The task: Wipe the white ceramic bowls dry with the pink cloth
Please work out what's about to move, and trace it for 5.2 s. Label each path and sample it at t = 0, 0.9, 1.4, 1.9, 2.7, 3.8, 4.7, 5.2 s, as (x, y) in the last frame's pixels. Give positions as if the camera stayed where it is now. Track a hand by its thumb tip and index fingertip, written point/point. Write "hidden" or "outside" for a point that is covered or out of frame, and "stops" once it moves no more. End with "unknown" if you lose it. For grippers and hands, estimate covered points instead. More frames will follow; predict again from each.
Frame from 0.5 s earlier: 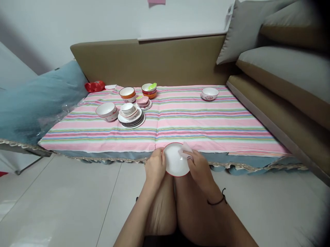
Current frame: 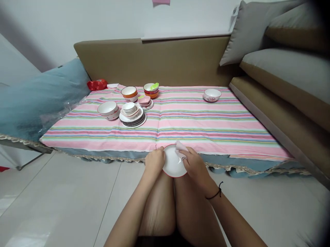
pink cloth: (181, 150) (184, 155) (179, 146) (185, 158) (185, 155) (187, 162) (203, 161) (184, 157)
left hand: (162, 153)/(162, 152) (163, 154)/(163, 154) (163, 157)/(160, 163) (161, 154)/(160, 145) (163, 153)/(162, 152) (162, 154)/(161, 153) (162, 157)/(163, 152) (162, 156)/(164, 149)
right hand: (185, 158)/(177, 152) (188, 164)/(180, 157) (186, 152)/(176, 150) (186, 168)/(181, 157) (187, 165)/(181, 158) (187, 173)/(181, 165) (205, 152)/(203, 150) (189, 163)/(179, 150)

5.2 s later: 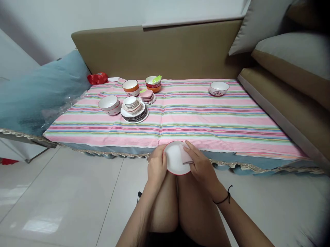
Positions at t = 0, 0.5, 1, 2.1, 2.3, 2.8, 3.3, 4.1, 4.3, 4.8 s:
pink cloth: (187, 154) (188, 175) (189, 150) (184, 170) (178, 172) (178, 167) (179, 168) (180, 170) (178, 169) (186, 165)
right hand: (193, 160)/(181, 147) (192, 180)/(180, 171) (195, 160)/(183, 147) (181, 177)/(179, 171) (173, 180)/(171, 171) (180, 169)/(176, 169) (179, 168)/(179, 170) (182, 170)/(180, 171) (182, 170)/(178, 169) (186, 172)/(180, 164)

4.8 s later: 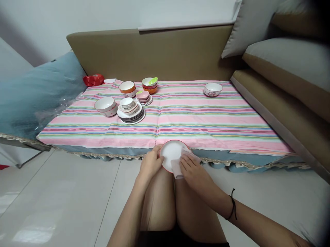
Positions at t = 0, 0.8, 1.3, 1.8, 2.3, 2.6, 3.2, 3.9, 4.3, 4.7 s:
pink cloth: (182, 164) (177, 166) (178, 164) (177, 168) (177, 166) (173, 167) (173, 164) (191, 135) (182, 154) (194, 165)
left hand: (161, 158)/(165, 147) (163, 153)/(162, 143) (163, 154)/(163, 141) (164, 155)/(166, 142) (162, 153)/(164, 141) (159, 154)/(165, 145) (160, 149)/(168, 139) (167, 143)/(169, 138) stops
right hand: (182, 170)/(177, 163) (177, 168)/(174, 167) (179, 166)/(176, 166) (179, 171)/(174, 168) (178, 169)/(174, 167) (176, 170)/(171, 168) (179, 167)/(174, 165) (192, 145)/(183, 138) (180, 164)/(176, 160) (197, 152)/(195, 161)

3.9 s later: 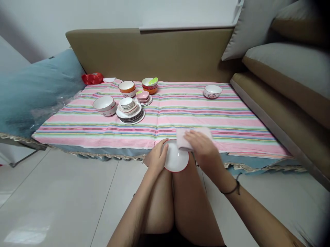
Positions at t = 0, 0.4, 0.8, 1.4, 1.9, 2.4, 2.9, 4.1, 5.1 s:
white ceramic bowl with red rim: (175, 156) (174, 156) (174, 156) (170, 128) (172, 104) (174, 106) (170, 106) (166, 105) (175, 100)
pink cloth: (191, 137) (181, 156) (194, 168) (202, 133) (182, 107) (185, 103) (180, 103) (187, 100) (186, 104)
left hand: (166, 145)/(169, 140) (165, 145)/(169, 140) (165, 146)/(168, 140) (160, 121)/(159, 117) (166, 98)/(164, 95) (165, 100)/(170, 99) unknown
right hand: (192, 147)/(183, 140) (179, 166)/(176, 162) (197, 154)/(195, 164) (208, 138)/(208, 136) (181, 100)/(180, 101) (179, 103)/(180, 104) (177, 104)/(178, 101) (186, 97)/(188, 96) (182, 101)/(182, 103)

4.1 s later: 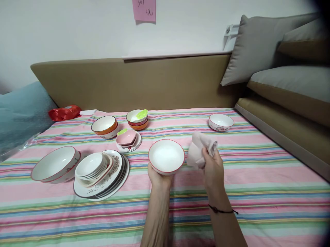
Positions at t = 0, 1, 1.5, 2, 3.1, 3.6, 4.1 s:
white ceramic bowl with red rim: (167, 157) (180, 149) (176, 153) (173, 152) (193, 158) (167, 151) (185, 157)
pink cloth: (201, 150) (199, 154) (197, 155) (182, 156) (188, 156) (171, 165) (184, 164)
left hand: (153, 153)/(163, 146) (165, 150)/(164, 141) unknown
right hand: (200, 148)/(200, 141) (192, 151)/(190, 149) (192, 150)/(190, 148) (186, 162)/(178, 148) (182, 149)/(178, 141) (164, 170)/(157, 163) (176, 153)/(173, 149)

